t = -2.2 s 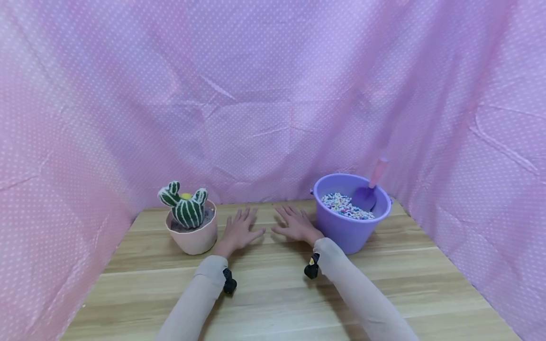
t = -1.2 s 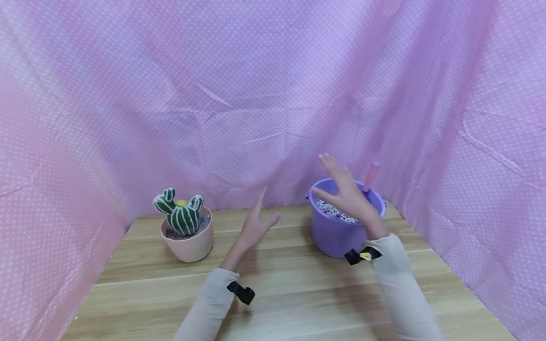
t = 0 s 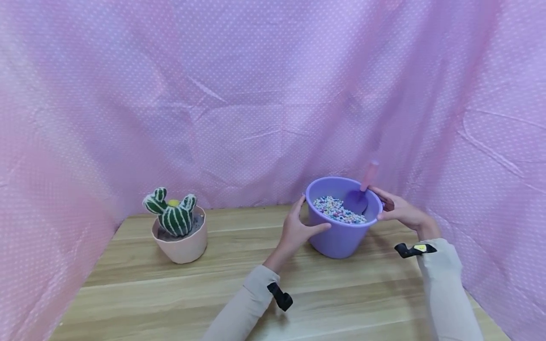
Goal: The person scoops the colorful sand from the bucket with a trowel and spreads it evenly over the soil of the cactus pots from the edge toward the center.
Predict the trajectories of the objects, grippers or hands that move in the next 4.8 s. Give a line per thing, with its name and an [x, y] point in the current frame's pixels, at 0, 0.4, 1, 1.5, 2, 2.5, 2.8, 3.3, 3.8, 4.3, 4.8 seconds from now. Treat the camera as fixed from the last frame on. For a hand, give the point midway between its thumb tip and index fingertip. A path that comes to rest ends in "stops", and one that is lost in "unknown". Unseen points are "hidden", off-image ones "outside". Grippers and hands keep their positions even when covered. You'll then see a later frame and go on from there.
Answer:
purple plastic bucket: [341, 217] [324, 215] [289, 211] [272, 210] stops
purple trowel with pink handle: [363, 191] [363, 191] [363, 191] [363, 191] [363, 191] [363, 191] [363, 191] [280, 186] [281, 185] [277, 178] [272, 182]
left hand: [315, 210] [297, 207] [259, 201] [242, 201] [238, 201] [238, 198] stops
right hand: [373, 204] [355, 202] [316, 198] [298, 197] [295, 195] [296, 192] [299, 164] [292, 163] [288, 171] [290, 161] [289, 166]

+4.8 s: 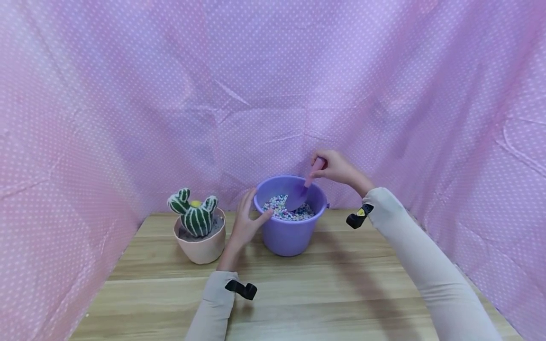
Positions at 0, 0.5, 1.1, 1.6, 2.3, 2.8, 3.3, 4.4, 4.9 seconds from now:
purple trowel with pink handle: [305, 188] [306, 191] [308, 196] [302, 196] [300, 196] [299, 197] [301, 198] [294, 195] [296, 198]
right hand: [311, 171] [313, 179] [315, 184] [314, 186] [312, 187] [313, 187] [311, 188] [305, 189] [303, 193]

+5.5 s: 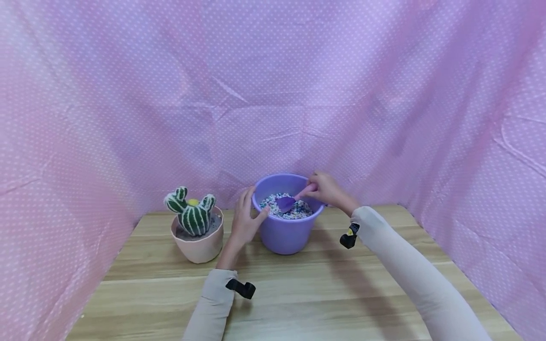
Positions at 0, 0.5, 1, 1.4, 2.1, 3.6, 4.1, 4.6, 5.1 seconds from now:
purple trowel with pink handle: [295, 199] [300, 200] [302, 196] [303, 192] [308, 183] [251, 200] [240, 209] stops
left hand: [259, 197] [260, 197] [259, 197] [258, 197] [258, 197] [156, 205] [166, 229] stops
right hand: [304, 194] [308, 196] [311, 193] [314, 188] [321, 181] [263, 196] [251, 203] stops

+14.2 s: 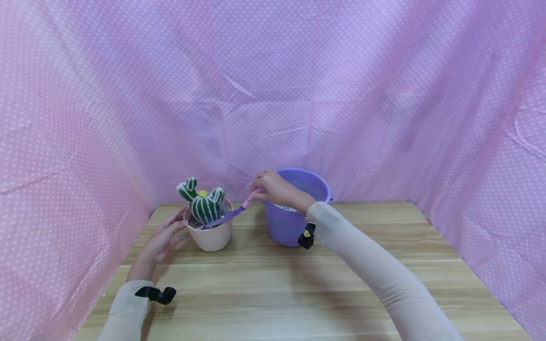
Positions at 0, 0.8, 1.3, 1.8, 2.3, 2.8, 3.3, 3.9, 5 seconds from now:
purple trowel with pink handle: [241, 208] [243, 206] [247, 200] [279, 178] [316, 176] [321, 182] [313, 182] [311, 184] [308, 189]
left hand: [181, 215] [181, 215] [181, 215] [158, 198] [226, 179] [261, 191] stops
right hand: [248, 200] [250, 199] [255, 192] [293, 175] [325, 172] [324, 177] [313, 177] [313, 181] [312, 183]

